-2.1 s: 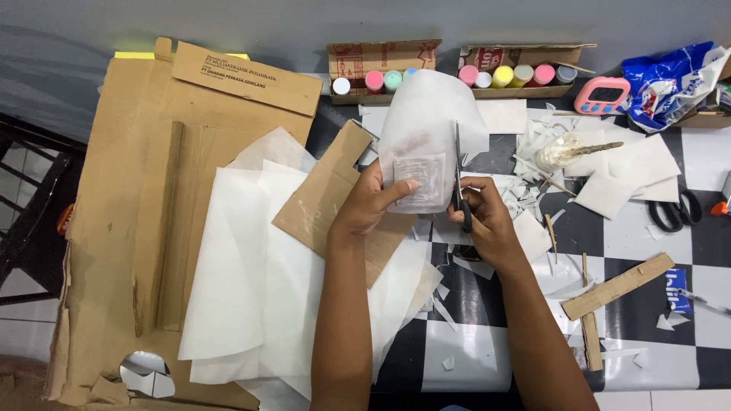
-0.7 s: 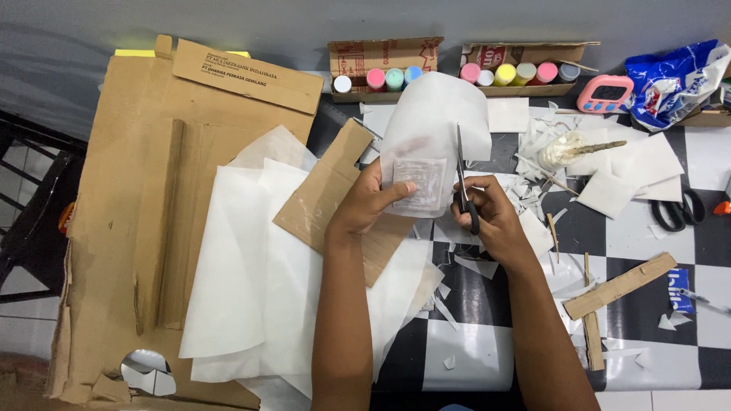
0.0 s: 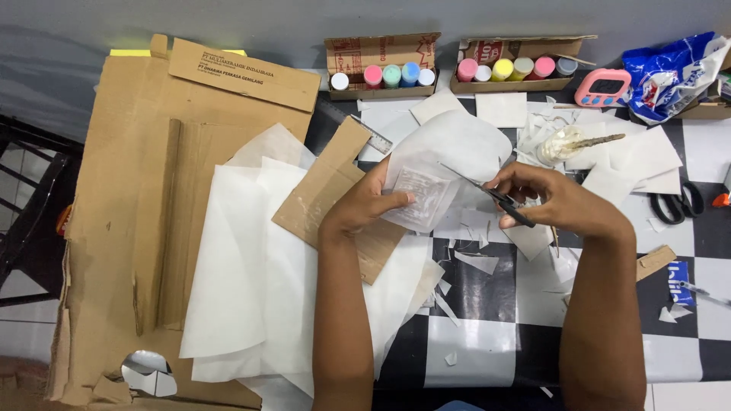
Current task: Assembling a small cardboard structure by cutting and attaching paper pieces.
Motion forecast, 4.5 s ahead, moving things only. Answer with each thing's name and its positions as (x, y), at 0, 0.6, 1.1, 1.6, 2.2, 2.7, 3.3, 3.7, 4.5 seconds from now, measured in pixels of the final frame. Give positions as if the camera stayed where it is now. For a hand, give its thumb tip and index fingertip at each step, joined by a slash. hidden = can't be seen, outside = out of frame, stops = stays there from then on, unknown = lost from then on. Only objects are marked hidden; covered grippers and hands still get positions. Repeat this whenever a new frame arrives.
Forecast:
black-handled scissors: (493, 195) (490, 183) (462, 164) (459, 160) (462, 160) (462, 159) (473, 180) (489, 196) (493, 202)
small paper-covered cardboard square with blue patch: (419, 198) (416, 186) (410, 171) (419, 173) (422, 174) (421, 174) (418, 188) (420, 200) (422, 204)
curved translucent white paper sheet: (455, 144) (449, 131) (428, 104) (435, 102) (438, 102) (439, 101) (446, 123) (461, 152) (465, 160)
left hand: (415, 194)/(416, 156) (413, 184)/(413, 150) (406, 174)/(402, 139) (415, 178)/(411, 142) (418, 179)/(416, 146) (418, 179)/(416, 144) (412, 190)/(414, 155) (414, 201)/(421, 166) (418, 202)/(424, 172)
right hand: (500, 225)/(490, 196) (493, 203)/(479, 180) (468, 196)/(451, 164) (454, 189)/(454, 160) (453, 186)/(453, 161) (449, 185)/(451, 158) (473, 208)/(470, 174) (493, 224)/(490, 200) (502, 230)/(501, 211)

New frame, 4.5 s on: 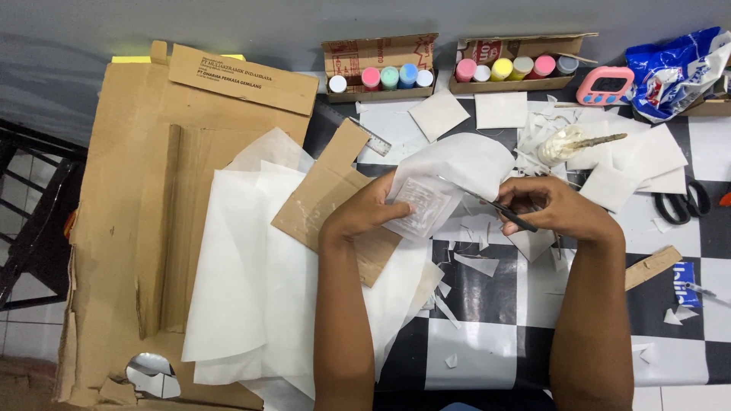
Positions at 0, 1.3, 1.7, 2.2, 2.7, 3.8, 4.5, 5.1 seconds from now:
black-handled scissors: (491, 204) (492, 205) (493, 208) (493, 207) (491, 206) (490, 205) (485, 205) (531, 218)
small paper-covered cardboard square with blue patch: (419, 207) (419, 207) (424, 211) (424, 211) (427, 214) (434, 218) (443, 220) (429, 207)
curved translucent white paper sheet: (461, 162) (463, 167) (468, 168) (468, 172) (471, 170) (480, 168) (482, 165) (462, 153)
left hand: (415, 205)/(421, 175) (415, 205)/(421, 176) (419, 209)/(424, 183) (418, 209)/(426, 177) (423, 211)/(432, 176) (430, 216)/(440, 178) (432, 229)/(443, 176) (425, 205)/(424, 154)
right hand: (501, 232)/(500, 213) (504, 228)/(494, 207) (499, 231)/(504, 220) (498, 228)/(505, 216) (499, 228)/(511, 219) (499, 227)/(491, 215) (489, 229)/(493, 217) (557, 253)/(517, 220)

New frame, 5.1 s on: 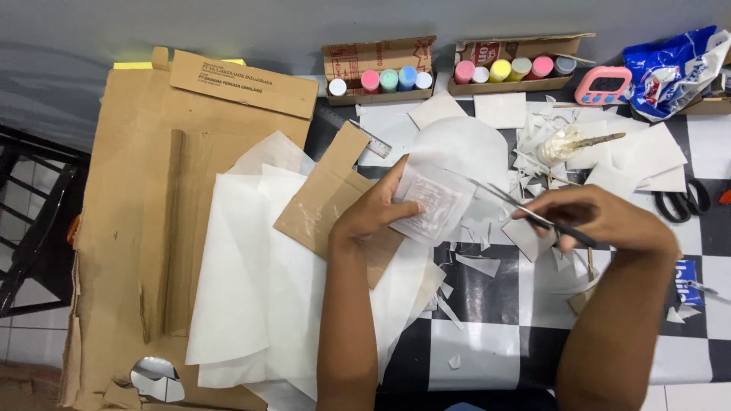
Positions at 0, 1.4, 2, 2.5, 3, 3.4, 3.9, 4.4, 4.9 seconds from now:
black-handled scissors: (531, 216) (493, 186) (488, 183) (503, 165) (470, 143) (482, 144) (480, 148) (477, 149) (517, 138)
small paper-covered cardboard square with blue patch: (429, 207) (442, 216) (441, 214) (430, 196) (393, 151) (414, 158) (436, 162) (444, 161) (486, 146)
curved translucent white paper sheet: (461, 151) (465, 146) (462, 140) (477, 195) stops
left hand: (425, 205)/(423, 154) (435, 213)/(430, 156) (435, 212)/(437, 158) (429, 196)/(434, 139) (395, 150)/(372, 118) (415, 157)/(400, 127) (436, 166)/(426, 132) (444, 168)/(426, 136) (412, 137)/(415, 138)
right hand: (557, 250)/(518, 219) (511, 218)/(488, 183) (504, 214)/(479, 185) (504, 186)/(490, 158) (453, 175)/(462, 143) (460, 164)/(475, 134) (451, 173)/(474, 140) (454, 171)/(475, 142) (482, 155)/(513, 134)

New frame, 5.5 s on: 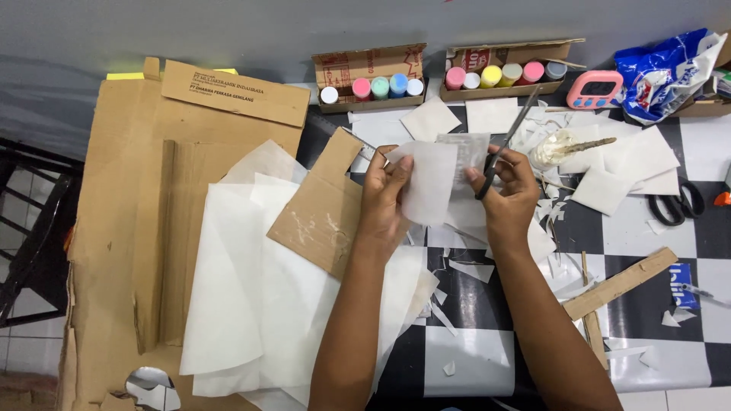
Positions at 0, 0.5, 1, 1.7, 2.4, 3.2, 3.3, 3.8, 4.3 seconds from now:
black-handled scissors: (499, 154) (458, 177) (475, 181) (485, 156) (472, 164) (534, 141) (529, 143) (448, 186) (433, 192)
small paper-covered cardboard square with blue patch: (466, 162) (444, 183) (435, 158) (442, 171) (441, 177) (483, 151) (474, 157) (399, 163) (380, 157)
small translucent white paper square: (424, 180) (431, 184) (419, 168) (433, 172) (415, 166) (396, 192) stops
left hand: (412, 158)/(407, 151) (427, 162)/(432, 161) (432, 166)/(431, 164) (441, 176)/(436, 160) (438, 172)/(424, 157) (407, 155)/(354, 126) (439, 175)/(399, 135) (406, 161)/(397, 160) (384, 156)/(381, 163)
right hand: (466, 169)/(491, 146) (452, 184)/(467, 165) (460, 174)/(478, 158) (455, 173)/(484, 146) (447, 185)/(468, 156) (493, 162)/(517, 143) (486, 165)/(508, 145) (429, 210)/(442, 175) (425, 226)/(425, 186)

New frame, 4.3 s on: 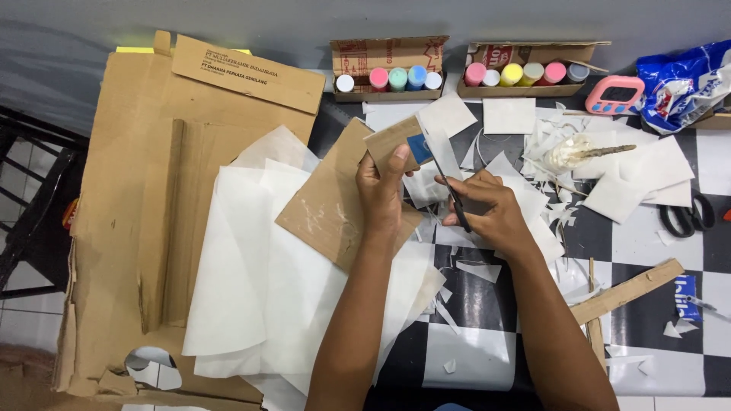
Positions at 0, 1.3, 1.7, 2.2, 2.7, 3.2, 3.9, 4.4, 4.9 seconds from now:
black-handled scissors: (448, 186) (448, 185) (448, 184) (447, 183) (448, 181) (453, 184) (479, 168) (503, 162) (453, 184)
small paper-covered cardboard square with blue patch: (399, 147) (404, 148) (406, 149) (405, 147) (407, 150) (417, 155) (435, 165) (439, 167) (406, 149)
left hand: (404, 146)/(399, 153) (410, 148)/(405, 153) (414, 149)/(409, 154) (411, 148)/(406, 156) (415, 151)/(410, 160) (425, 154)/(417, 164) (444, 166)/(433, 158) (467, 174)/(456, 173) (422, 149)/(413, 146)
right hand: (437, 220)/(440, 179) (440, 221)/(439, 178) (439, 220)/(441, 177) (436, 214)/(439, 176) (437, 212)/(440, 176) (440, 211)/(444, 174) (453, 196)/(465, 158) (456, 184)/(471, 160) (434, 218)/(441, 184)

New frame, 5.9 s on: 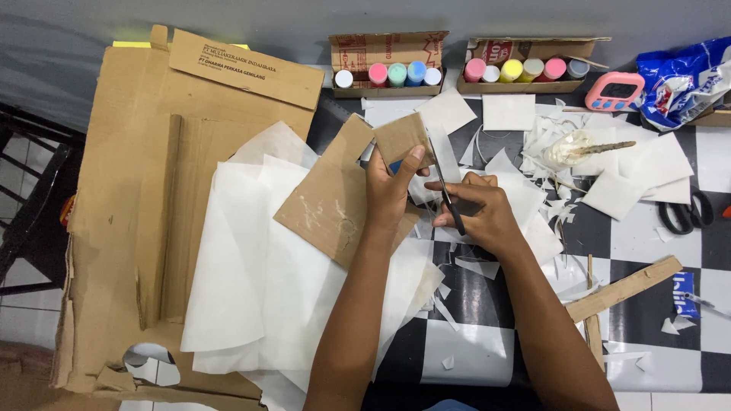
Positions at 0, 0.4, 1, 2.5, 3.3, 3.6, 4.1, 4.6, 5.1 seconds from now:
black-handled scissors: (443, 188) (443, 189) (443, 188) (457, 181) (497, 161) (462, 177) (450, 184) stops
small paper-covered cardboard square with blue patch: (404, 145) (405, 146) (404, 145) (429, 155) (460, 166) (418, 142) stops
left hand: (421, 146)/(415, 144) (421, 149)/(415, 146) (421, 149)/(413, 143) (445, 161)/(437, 161) (463, 169)/(456, 178) (420, 146)/(422, 140) (416, 144)/(417, 140) (418, 144)/(418, 150) (418, 146)/(420, 151)
right hand: (426, 222)/(431, 187) (428, 223)/(430, 187) (426, 221)/(432, 186) (434, 206)/(445, 183) (460, 180)/(470, 182) (435, 210)/(446, 176) (425, 219)/(433, 186) stops

